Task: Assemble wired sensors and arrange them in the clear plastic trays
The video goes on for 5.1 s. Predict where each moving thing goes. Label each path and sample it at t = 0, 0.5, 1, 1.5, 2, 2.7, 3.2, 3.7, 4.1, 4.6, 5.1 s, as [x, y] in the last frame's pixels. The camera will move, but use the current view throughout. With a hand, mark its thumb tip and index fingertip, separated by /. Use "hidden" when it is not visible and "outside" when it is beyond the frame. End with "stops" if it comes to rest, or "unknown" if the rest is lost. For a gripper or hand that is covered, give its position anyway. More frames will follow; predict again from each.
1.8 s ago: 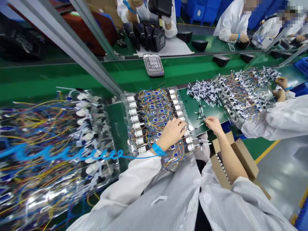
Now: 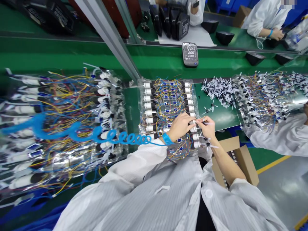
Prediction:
black connector with clear tubes: hidden hidden hidden hidden [207, 119] [206, 115] [202, 116] [202, 118] [200, 118] [202, 118] [201, 115]
left hand: [195, 124]/[196, 120] [196, 125]/[197, 120] [196, 126]/[196, 122] [194, 121]/[194, 119] [192, 120]/[192, 116] stops
right hand: [196, 121]/[201, 123] [197, 122]/[200, 122] [196, 123]/[199, 124] [203, 115]/[203, 115] [209, 119]/[208, 114] [197, 116]/[201, 114] [194, 116]/[199, 117] [194, 116]/[199, 118] [194, 117]/[197, 119] [194, 117]/[198, 118] [194, 118]/[197, 116]

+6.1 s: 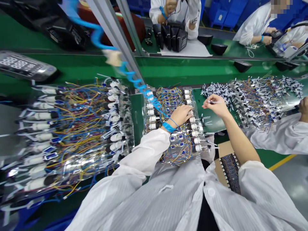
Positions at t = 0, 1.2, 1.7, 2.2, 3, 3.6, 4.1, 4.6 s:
black connector with clear tubes: [212, 102] [201, 113] [202, 112] [200, 112] [202, 114] [202, 114] [202, 114] hidden
black connector with clear tubes: hidden hidden hidden hidden hidden [211, 113] [201, 101] [200, 104]
left hand: [192, 116]/[194, 111] [194, 115]/[193, 111] [194, 115]/[194, 112] [194, 114]/[194, 112] [193, 109]/[192, 108] [191, 111]/[191, 106] stops
right hand: [204, 104]/[206, 103] [194, 112]/[197, 113] [195, 112]/[197, 112] [194, 112]/[197, 113] [208, 99]/[208, 104] [212, 118]/[212, 117] [194, 102]/[197, 101] [193, 105]/[195, 105]

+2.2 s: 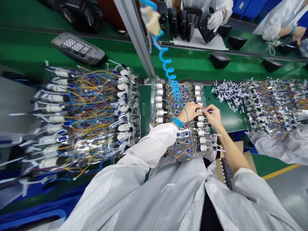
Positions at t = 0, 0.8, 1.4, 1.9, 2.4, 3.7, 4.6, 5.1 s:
black connector with clear tubes: hidden hidden [220, 113] [212, 100] [210, 103] [209, 104] [208, 105] hidden
left hand: [203, 113]/[203, 110] [202, 107]/[201, 106] [200, 109]/[200, 104] [200, 108]/[201, 103] [201, 107]/[201, 102] [201, 107]/[202, 103] [200, 109]/[200, 105] [197, 100]/[198, 98]
right hand: [203, 110]/[205, 111] [219, 98]/[218, 103] [220, 118]/[220, 117] [204, 100]/[208, 100] [203, 103]/[204, 103] [203, 104]/[204, 103] [205, 109]/[205, 103] [215, 101]/[217, 104]

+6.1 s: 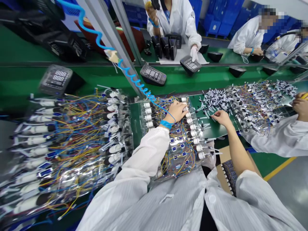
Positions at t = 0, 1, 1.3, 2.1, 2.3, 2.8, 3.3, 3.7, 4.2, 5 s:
black connector with clear tubes: [214, 115] [197, 80] [194, 94] [197, 105] [197, 104] [195, 106] [194, 106] [195, 107] [195, 106] [198, 110]
left hand: [188, 112]/[187, 107] [188, 111]/[188, 107] [189, 111]/[187, 107] [189, 110]/[188, 107] [189, 110]/[188, 106] [189, 109]/[188, 106] [189, 110]/[188, 107] [189, 111]/[188, 107] [189, 111]/[188, 107] [186, 105]/[187, 104]
right hand: [212, 116]/[214, 115] [190, 85]/[194, 88] [187, 98]/[189, 99] [191, 105]/[191, 105] [191, 105]/[191, 104] [188, 106]/[192, 106] [187, 107]/[190, 107] [188, 108]/[191, 108] [188, 107]/[190, 107] [206, 112]/[209, 114]

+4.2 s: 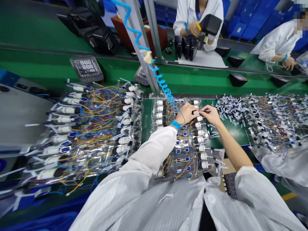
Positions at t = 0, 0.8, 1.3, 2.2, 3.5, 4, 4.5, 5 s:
black connector with clear tubes: hidden hidden [228, 119] [235, 125] [207, 105] stops
left hand: [200, 115]/[199, 111] [197, 109]/[199, 108] [197, 110]/[199, 108] [197, 111]/[196, 107] [198, 109]/[198, 106] stops
right hand: [199, 112]/[201, 112] [217, 120]/[219, 122] [224, 119]/[225, 120] [230, 123]/[229, 122] [199, 105]/[202, 105] stops

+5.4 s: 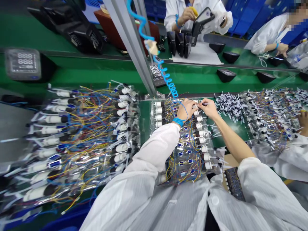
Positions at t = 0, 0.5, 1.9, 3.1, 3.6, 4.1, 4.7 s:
black connector with clear tubes: hidden hidden [217, 79] [200, 100] stops
left hand: [198, 108]/[197, 105] [198, 107]/[197, 103] [194, 103]/[193, 101] [194, 104]/[192, 101] stops
right hand: [198, 105]/[201, 106] [209, 106]/[208, 101] [210, 84]/[213, 84] [193, 103]/[196, 101] stops

